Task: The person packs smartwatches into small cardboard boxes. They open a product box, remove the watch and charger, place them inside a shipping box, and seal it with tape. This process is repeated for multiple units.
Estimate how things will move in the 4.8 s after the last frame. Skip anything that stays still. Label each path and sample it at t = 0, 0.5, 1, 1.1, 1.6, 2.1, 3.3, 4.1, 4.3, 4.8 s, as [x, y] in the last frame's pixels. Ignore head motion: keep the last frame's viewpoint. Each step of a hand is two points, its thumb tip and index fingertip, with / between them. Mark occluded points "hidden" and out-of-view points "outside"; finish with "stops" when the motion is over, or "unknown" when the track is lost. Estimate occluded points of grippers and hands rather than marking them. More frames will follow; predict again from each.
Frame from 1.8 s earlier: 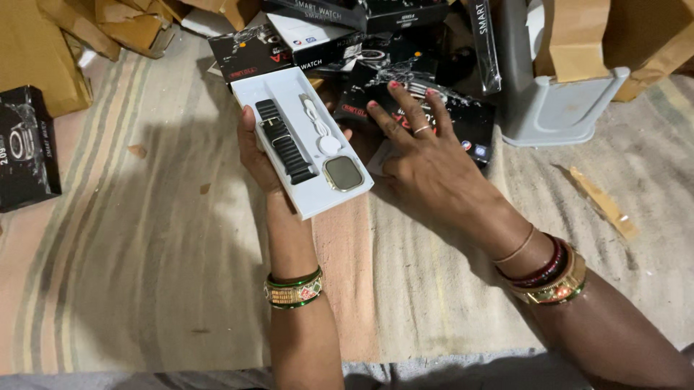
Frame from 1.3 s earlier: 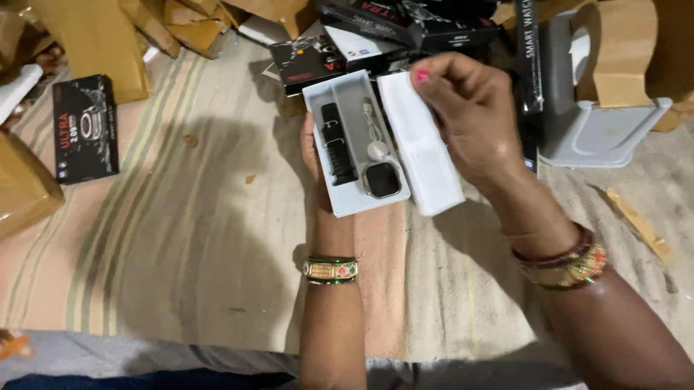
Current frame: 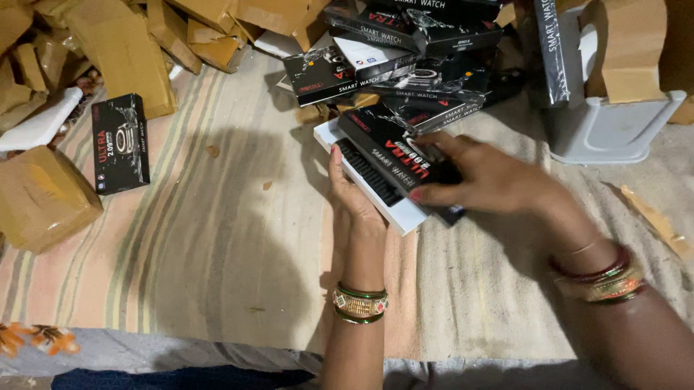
black smartwatch box (lid): [399, 160] [377, 156] [375, 170] [375, 172] [376, 164] [421, 198] [435, 236] [618, 255] outside outside
brown cardboard shipping box with top flaps: [276, 15] [276, 15] [276, 15] [276, 15] [276, 15] [276, 15] [271, 19] [477, 131] [508, 218] [509, 241]
left hand: [330, 149]/[357, 129] [325, 151]/[351, 130] [324, 156]/[358, 136] [323, 156]/[358, 136] [334, 139]/[377, 126] [373, 144]/[366, 136] [257, 28]/[261, 30] [355, 232]/[375, 200] [404, 257]/[417, 241] [444, 272]/[432, 182]
right hand: [418, 194]/[427, 135] [393, 222]/[403, 141] [423, 234]/[387, 164] [426, 224]/[389, 175] [410, 209]/[404, 165] [435, 190]/[423, 138] [420, 168]/[414, 162] [663, 170]/[649, 152] outside outside

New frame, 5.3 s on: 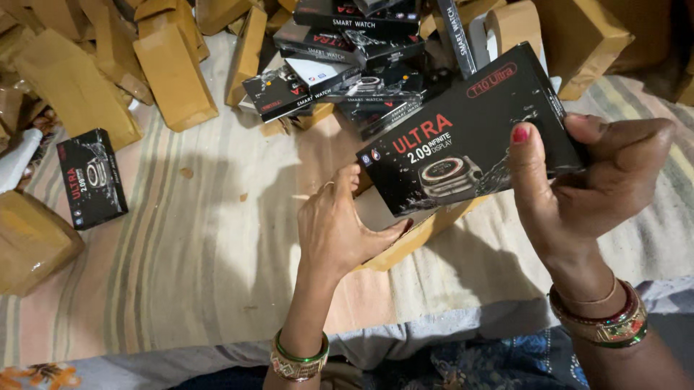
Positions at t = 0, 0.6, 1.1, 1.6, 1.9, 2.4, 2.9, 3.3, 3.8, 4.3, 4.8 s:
black smartwatch box (lid): [466, 135] [417, 173] [422, 183] [412, 206] [405, 209] [411, 208] [412, 216] [428, 202] [428, 202] [428, 202] hidden
brown cardboard shipping box with top flaps: [418, 233] [416, 240] [420, 236] [417, 225] [410, 223] [410, 223] [422, 220] [428, 217] [408, 213] [404, 205] [415, 191]
left hand: [405, 222]/[357, 166] [406, 234]/[361, 160] [401, 237]/[367, 168] [391, 237]/[378, 205] [371, 234]/[365, 222] [380, 227]/[376, 218] [359, 192]/[363, 176] [394, 187]/[391, 167] [422, 212]/[385, 136] [367, 212]/[327, 178] [438, 227]/[394, 173]
right hand: [523, 144]/[583, 141] [443, 144]/[478, 135] [480, 169]/[493, 164] [453, 201]/[440, 193] [448, 212]/[426, 188] [454, 198]/[450, 181] [457, 199]/[421, 141] [469, 138]/[479, 121] [440, 180]/[448, 173] [424, 191]/[448, 111] [429, 189]/[428, 136]

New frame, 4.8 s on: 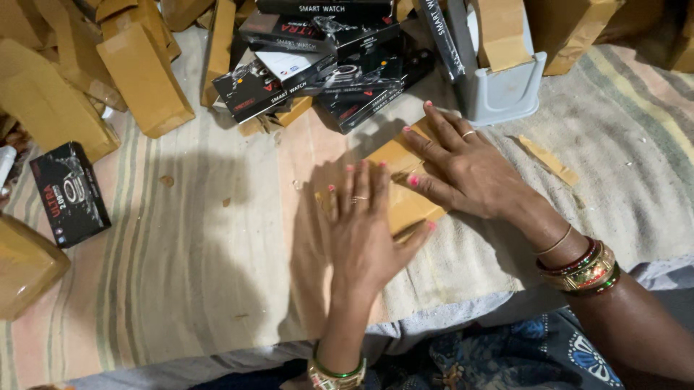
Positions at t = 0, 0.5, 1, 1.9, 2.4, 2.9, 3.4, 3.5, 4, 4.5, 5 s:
brown cardboard shipping box with top flaps: [396, 186] [402, 184] [409, 181] [402, 180] [413, 180] stops
piece of brown tape: hidden hidden hidden hidden hidden hidden hidden hidden [507, 75] [519, 80] [534, 82]
left hand: [424, 221]/[377, 168] [387, 181]/[393, 160] [383, 181]/[388, 165] [430, 221]/[387, 168] [470, 98]/[470, 50] [503, 100]/outside [476, 88]/outside [461, 76]/outside [477, 66]/[514, 20] [494, 103]/[514, 41] [438, 173]/[378, 124]
right hand: [413, 182]/[409, 126] [418, 162]/[439, 131] [439, 162]/[458, 132] [502, 57]/[526, 58] [516, 38]/[523, 51] [521, 44]/[534, 48] [505, 45]/[552, 42] [497, 54]/[532, 48] [521, 63]/[534, 76] [516, 92]/[533, 97] [538, 86]/[548, 88]

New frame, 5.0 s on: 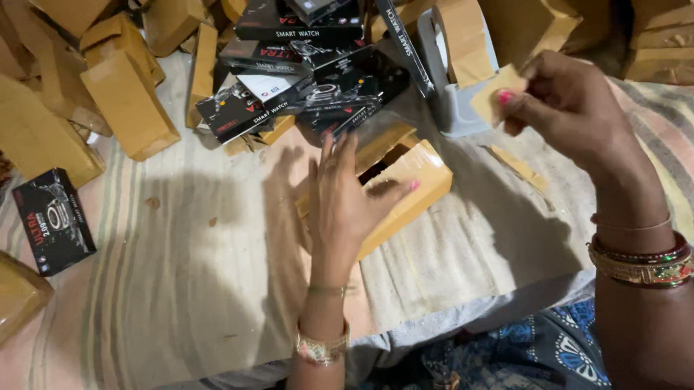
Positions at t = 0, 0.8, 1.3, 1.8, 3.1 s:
brown cardboard shipping box with top flaps: [382, 190] [362, 194] [349, 187] [367, 185] [377, 176]
piece of brown tape: [497, 95] [409, 150] [363, 179] hidden hidden
left hand: [413, 183]/[354, 136] [410, 226]/[334, 169] [397, 214]/[300, 162] [372, 196]/[324, 166] [343, 222]/[310, 191]
right hand: [502, 99]/[512, 101] [365, 184]/[376, 159] [390, 158]/[395, 105] [351, 222]/[331, 177] [423, 168]/[420, 109]

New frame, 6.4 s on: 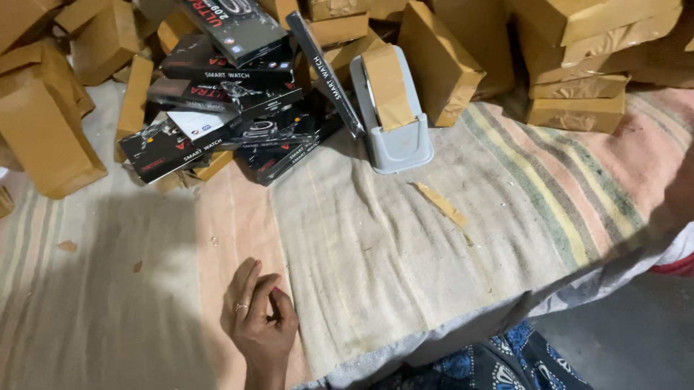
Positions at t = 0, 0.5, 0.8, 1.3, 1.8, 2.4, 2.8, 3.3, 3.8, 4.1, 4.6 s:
shrink-wrapped black smartwatch box: [324, 76] [324, 76] [324, 76] [309, 59] [337, 130] [341, 215] [316, 216] [306, 240] [289, 236] [283, 241] [340, 199]
left hand: [270, 288]/[275, 277] [274, 286]/[278, 277] [279, 274]/[279, 268] [276, 231]/[277, 226] [272, 225]/[272, 213] [283, 221]/[273, 206] [284, 228]/[267, 208] [278, 238]/[267, 217] [241, 227]/[247, 221] [247, 227]/[250, 228] [148, 201]/[142, 201]

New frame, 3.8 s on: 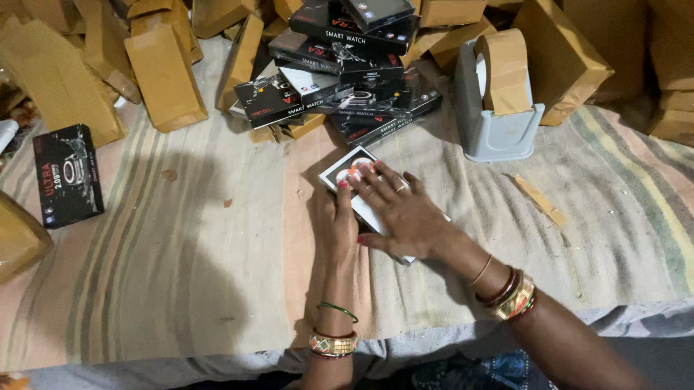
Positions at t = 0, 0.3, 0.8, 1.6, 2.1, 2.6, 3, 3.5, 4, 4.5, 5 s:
shrink-wrapped black smartwatch box: [380, 200] [373, 204] [430, 175] [425, 183] [443, 170] [470, 160] [468, 164] [458, 182] [496, 195] [491, 197] [494, 201]
flat brown cardboard box with end opening: [239, 63] [239, 63] [239, 63] [236, 57] [135, 72] [341, 205] [327, 216] [326, 227] stops
left hand: [342, 182]/[343, 180] [347, 184]/[345, 186] [253, 150]/[248, 149] [227, 74]/[213, 72] [136, 171]/[84, 165] [323, 217]/[328, 194] [408, 228]/[393, 182] [411, 219]/[396, 204] [405, 220]/[395, 205] [405, 242]/[396, 194] [409, 242]/[402, 196]
right hand: [355, 240]/[351, 173] [385, 269]/[389, 186] [463, 172]/[457, 172] [454, 185]/[454, 184] [484, 176]/[483, 169] [531, 178]/[522, 170] [535, 180]/[518, 171] [517, 189]/[515, 177] [545, 202]/[553, 184] [543, 199]/[549, 181] [545, 205]/[550, 186]

